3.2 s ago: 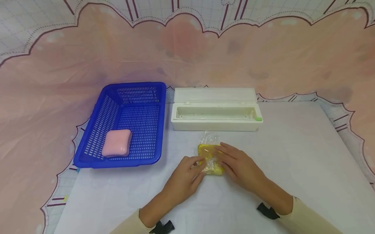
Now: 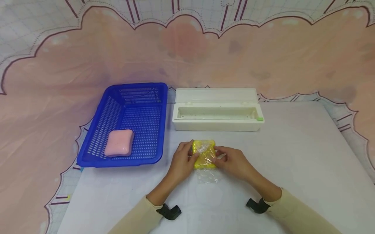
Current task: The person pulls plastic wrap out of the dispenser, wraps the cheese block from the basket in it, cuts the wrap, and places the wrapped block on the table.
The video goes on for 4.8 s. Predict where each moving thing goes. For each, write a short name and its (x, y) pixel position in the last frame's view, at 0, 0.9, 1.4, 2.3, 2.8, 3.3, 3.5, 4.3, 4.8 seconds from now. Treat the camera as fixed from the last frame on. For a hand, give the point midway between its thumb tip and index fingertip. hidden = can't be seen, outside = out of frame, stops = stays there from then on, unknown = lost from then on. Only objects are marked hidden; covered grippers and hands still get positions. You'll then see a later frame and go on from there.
yellow cheese block in plastic wrap: (204, 155) (204, 152) (204, 154) (204, 155) (204, 156) (209, 170) (212, 169) (240, 160) (272, 143)
left hand: (192, 146) (199, 172) (197, 160) (194, 166) (197, 160) (197, 158) (201, 158) (226, 151) (256, 140)
right hand: (210, 154) (203, 171) (201, 162) (205, 165) (204, 160) (209, 161) (212, 157) (243, 152) (274, 137)

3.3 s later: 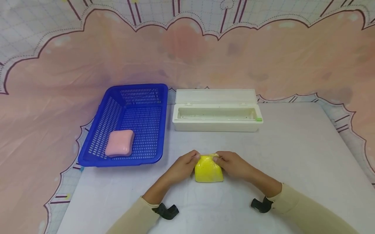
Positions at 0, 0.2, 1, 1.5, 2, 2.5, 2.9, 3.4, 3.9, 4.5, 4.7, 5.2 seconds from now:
yellow cheese block in plastic wrap: (209, 169) (212, 168) (239, 159) (271, 143) stops
sheet of clear plastic wrap: hidden hidden hidden hidden hidden hidden hidden hidden (215, 120) (216, 117) (217, 114) (220, 108)
left hand: (197, 158) (201, 158) (225, 151) (255, 140) (259, 139) (260, 140) (243, 147) (197, 118) (190, 120) (189, 115) (190, 111) (187, 98)
right hand: (208, 160) (212, 157) (242, 152) (273, 137) (277, 138) (278, 138) (282, 125) (234, 118) (233, 120) (234, 115) (236, 109) (250, 99)

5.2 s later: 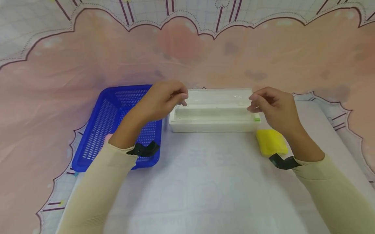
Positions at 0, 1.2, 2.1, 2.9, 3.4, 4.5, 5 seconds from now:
pink cheese block: (109, 138) (109, 138) (109, 138) (109, 138) (109, 138) (109, 138) (117, 146)
sheet of clear plastic wrap: (217, 109) (217, 183) (215, 173) stops
left hand: (183, 99) (182, 227) (187, 215) (192, 197) (186, 196) (128, 139) (124, 134)
right hand: (247, 99) (254, 209) (244, 193) (239, 186) (241, 190) stops

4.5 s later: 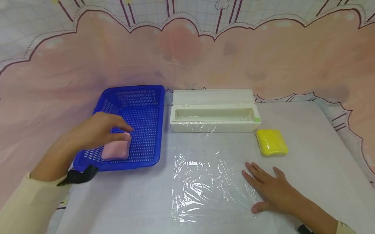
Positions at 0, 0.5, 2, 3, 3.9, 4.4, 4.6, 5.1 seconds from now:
pink cheese block: (117, 146) (117, 146) (137, 133) (215, 168) (215, 165) stops
left hand: (129, 139) (125, 134) (126, 122) (202, 158) (202, 162) (196, 174) (187, 203) (181, 212)
right hand: (241, 190) (241, 190) (241, 190) (241, 190) (243, 188) (251, 185) (249, 198) (245, 209)

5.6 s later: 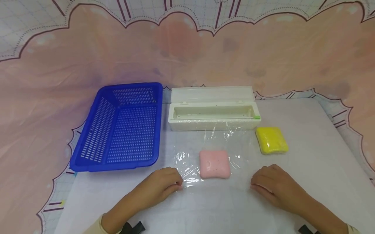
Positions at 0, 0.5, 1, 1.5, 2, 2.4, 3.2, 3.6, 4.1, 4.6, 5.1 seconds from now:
pink cheese block: (215, 164) (215, 164) (215, 164) (214, 164) (215, 163) (214, 146) (214, 135) stops
sheet of clear plastic wrap: (215, 164) (215, 159) (214, 158) (215, 158) (215, 158) (215, 144) (214, 135) (216, 135) (232, 136) stops
left hand: (178, 187) (178, 160) (179, 155) (206, 171) (203, 163) (202, 140) (201, 130) (203, 129) (237, 112) (248, 115) (243, 113)
right hand: (246, 187) (240, 161) (241, 158) (218, 171) (217, 167) (219, 143) (218, 128) (227, 124) (247, 117) (246, 121) (248, 118)

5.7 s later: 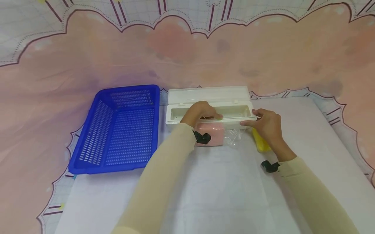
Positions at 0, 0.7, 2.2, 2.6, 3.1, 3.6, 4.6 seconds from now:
pink cheese block: (211, 135) (211, 135) (209, 133) (210, 136) (211, 163) (212, 166) (206, 164)
sheet of clear plastic wrap: (214, 135) (214, 135) (211, 133) (209, 136) (211, 163) (212, 166) (206, 167)
small green cutter slider: (220, 119) hidden (169, 120) stops
left hand: (213, 117) (188, 111) (199, 131) (198, 130) (199, 148) (202, 152) (196, 165)
right hand: (243, 117) (244, 117) (237, 117) (215, 131) (216, 150) (210, 152) (217, 161)

